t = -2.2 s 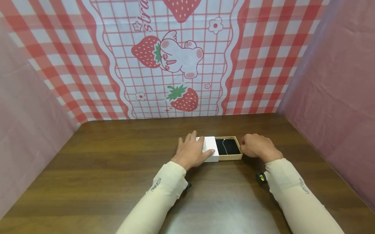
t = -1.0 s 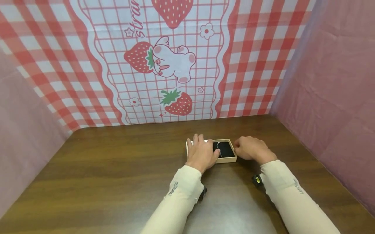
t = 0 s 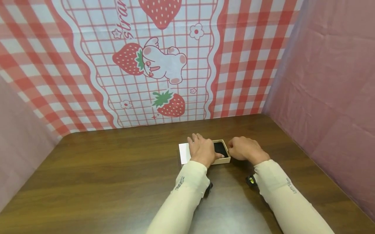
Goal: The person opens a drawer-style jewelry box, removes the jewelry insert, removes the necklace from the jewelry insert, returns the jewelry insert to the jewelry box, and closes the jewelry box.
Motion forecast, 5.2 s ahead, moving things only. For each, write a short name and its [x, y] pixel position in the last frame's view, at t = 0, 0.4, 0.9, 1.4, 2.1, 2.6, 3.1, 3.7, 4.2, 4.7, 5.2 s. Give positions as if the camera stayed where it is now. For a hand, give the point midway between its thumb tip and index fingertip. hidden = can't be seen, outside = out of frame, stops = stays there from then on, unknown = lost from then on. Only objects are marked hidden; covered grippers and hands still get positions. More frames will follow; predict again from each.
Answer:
black square jewelry insert: [220, 149] [220, 149] [220, 148] [220, 147] [221, 145] [220, 142] [220, 136] [220, 128] stops
left hand: [218, 149] [218, 150] [219, 150] [219, 145] [220, 143] [219, 139] [219, 135] [217, 126] [217, 123] stops
right hand: [235, 152] [235, 152] [234, 152] [233, 151] [233, 151] [233, 151] [233, 150] [235, 149] [235, 140] [230, 135] [230, 125]

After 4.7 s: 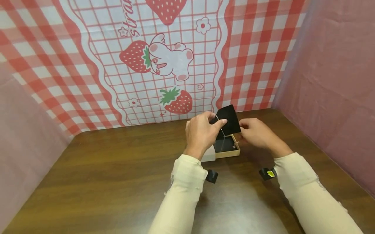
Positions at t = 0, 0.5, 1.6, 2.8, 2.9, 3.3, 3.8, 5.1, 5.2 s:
thin silver necklace: [223, 133] [222, 134] [221, 136] [221, 136] [222, 136] [219, 136] [218, 134] [198, 133] [195, 133]
left hand: [225, 118] [224, 118] [222, 117] [215, 116] [215, 116] [213, 114] [210, 113] [198, 108] [195, 108]
right hand: [239, 131] [239, 121] [232, 125] [235, 126] stops

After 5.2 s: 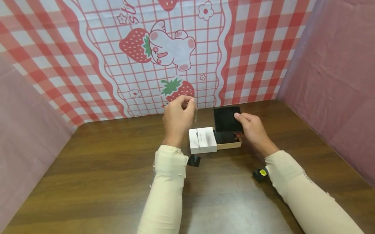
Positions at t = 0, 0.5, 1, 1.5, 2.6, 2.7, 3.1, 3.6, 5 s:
thin silver necklace: [196, 125] [174, 118] [166, 125] [168, 125] [167, 135] [168, 136] [168, 136] [168, 138] [168, 140]
left hand: [197, 100] [176, 101] [163, 102] [165, 104] [167, 114] [167, 115] [167, 116] [167, 119] [165, 122]

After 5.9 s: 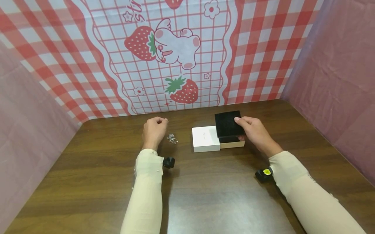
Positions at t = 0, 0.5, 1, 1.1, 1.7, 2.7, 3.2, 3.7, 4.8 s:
left hand: [171, 120] [174, 121] [179, 122] [180, 123] [193, 128] [206, 131] stops

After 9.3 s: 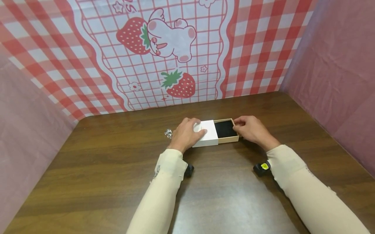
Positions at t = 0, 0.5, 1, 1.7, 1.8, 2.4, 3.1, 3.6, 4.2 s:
tan jewelry box drawer: [226, 131] [225, 131] [224, 131] [224, 132] [224, 132] [222, 132] [221, 132] stops
right hand: [237, 125] [235, 126] [233, 127] [233, 128] [232, 128] [231, 128] [228, 130] [227, 132] [225, 132]

